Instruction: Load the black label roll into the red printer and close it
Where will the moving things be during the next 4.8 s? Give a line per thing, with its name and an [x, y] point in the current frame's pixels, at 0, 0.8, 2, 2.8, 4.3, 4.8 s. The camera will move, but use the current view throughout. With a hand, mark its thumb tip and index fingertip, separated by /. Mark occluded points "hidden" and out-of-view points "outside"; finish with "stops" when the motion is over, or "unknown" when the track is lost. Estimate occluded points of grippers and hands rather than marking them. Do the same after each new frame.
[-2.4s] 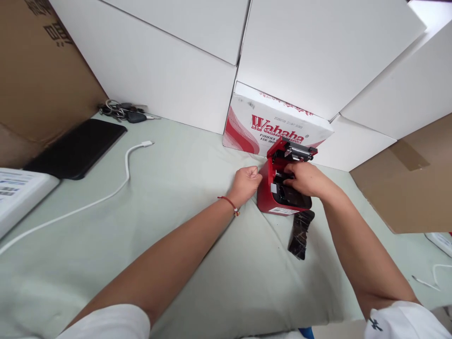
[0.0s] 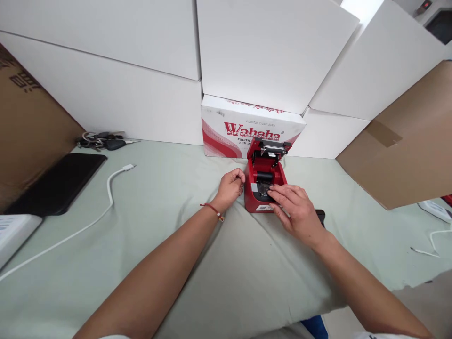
black label roll: [320, 217] [320, 217] [320, 217] [320, 217] [326, 240] [282, 185]
black label roll: [264, 183] [276, 181] [277, 191] [271, 183] [301, 244] [301, 244]
left hand: [243, 184]/[244, 181] [251, 131]/[261, 138] [258, 189]/[249, 156] [233, 174]/[238, 178] [242, 197]/[244, 197] [241, 198]/[243, 198]
right hand: [274, 201]/[266, 192] [282, 209]/[274, 195] [283, 210]/[276, 196] [272, 177]/[266, 174] [325, 226]/[315, 221] [281, 177]/[273, 170]

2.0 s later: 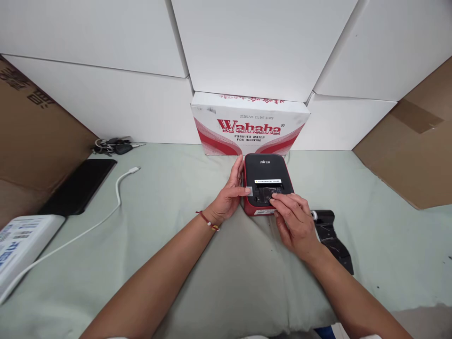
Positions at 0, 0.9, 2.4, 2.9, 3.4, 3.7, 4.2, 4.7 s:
black label roll: [330, 236] [330, 236] [333, 245] [277, 186] [269, 187] [267, 184] [261, 186] [271, 186]
black label roll: [268, 194] [264, 185] [294, 252] stops
left hand: [251, 190]/[245, 154] [228, 175]/[235, 178] [239, 198]/[240, 198] [238, 199]/[239, 200] [239, 198]/[241, 198] [238, 198]/[241, 199] [236, 196]/[239, 194] [240, 138]/[248, 137]
right hand: [280, 213]/[269, 199] [270, 176]/[264, 173] [333, 229]/[322, 223] [278, 177]/[271, 168] [266, 179]/[258, 173] [263, 174]/[256, 167] [274, 213]/[263, 201] [277, 211]/[264, 198]

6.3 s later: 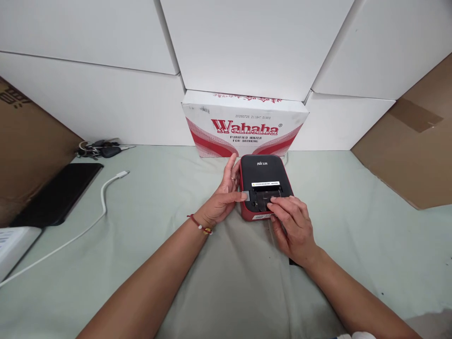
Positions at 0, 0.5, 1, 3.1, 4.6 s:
black label roll: [267, 196] [260, 188] [263, 191] hidden [326, 232]
black label roll: [292, 262] [292, 262] [292, 262] [264, 188] [267, 190]
left hand: [250, 194]/[238, 152] [250, 195]/[237, 156] [248, 192]/[244, 161] [248, 191]/[246, 161] [238, 152]/[254, 156]
right hand: [277, 216]/[265, 203] [277, 218]/[267, 207] [263, 179]/[257, 173] [260, 178]/[259, 173] [279, 223]/[265, 206]

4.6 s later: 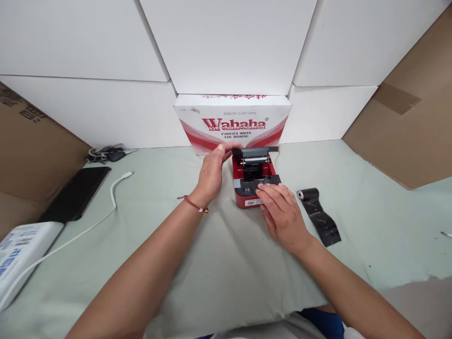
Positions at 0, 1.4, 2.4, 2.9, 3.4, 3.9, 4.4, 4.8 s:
black label roll: [317, 213] [317, 213] [317, 213] [317, 213] [318, 213] [300, 195] [275, 178] [260, 181]
black label roll: [255, 177] [250, 174] [299, 179] [315, 239] [276, 240] stops
left hand: [224, 143]/[241, 147] [240, 183]/[231, 150] [240, 181]/[238, 153] stops
right hand: [267, 206]/[253, 191] [264, 205]/[255, 192] [303, 182]/[298, 174] [306, 228]/[296, 224] [309, 190]/[303, 186] [295, 187]/[288, 182] [271, 167]/[260, 162] [257, 167]/[252, 165]

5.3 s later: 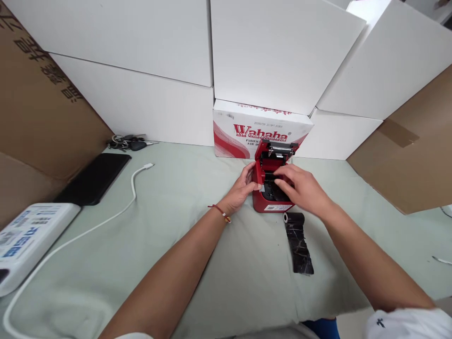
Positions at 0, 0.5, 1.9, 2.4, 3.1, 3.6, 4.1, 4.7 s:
black label roll: [273, 185] [275, 183] [278, 192] [274, 185] [274, 185] [274, 182] [347, 170] [317, 228]
left hand: [260, 186]/[258, 161] [256, 167]/[252, 150] [265, 188]/[252, 152] [264, 188]/[254, 156] [263, 187]/[257, 158] stops
right hand: [274, 181]/[269, 176] [286, 211]/[280, 194] [286, 212]/[282, 194] [292, 187]/[283, 188] [294, 172]/[287, 176] [278, 183]/[271, 180] [356, 166]/[346, 166] [317, 201]/[315, 200]

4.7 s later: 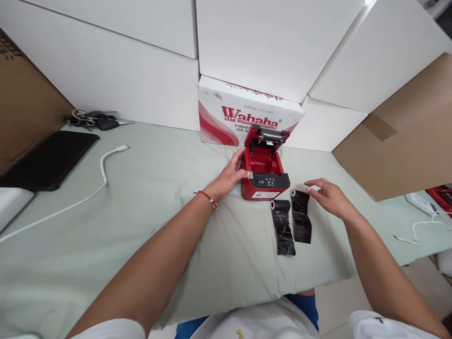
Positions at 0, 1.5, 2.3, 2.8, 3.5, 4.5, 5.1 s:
black label roll: [282, 225] [263, 173] [265, 167] [267, 178] [266, 178] [262, 170] [282, 208]
left hand: [251, 174]/[249, 146] [252, 174]/[248, 147] [248, 125]/[251, 123] [249, 171]/[262, 168] [255, 177]/[245, 142] unknown
right hand: [303, 189]/[302, 189] [262, 166]/[256, 161] [271, 196]/[268, 177] [271, 197]/[267, 182] [272, 199]/[266, 180] [266, 168]/[263, 165] [290, 183]/[284, 180]

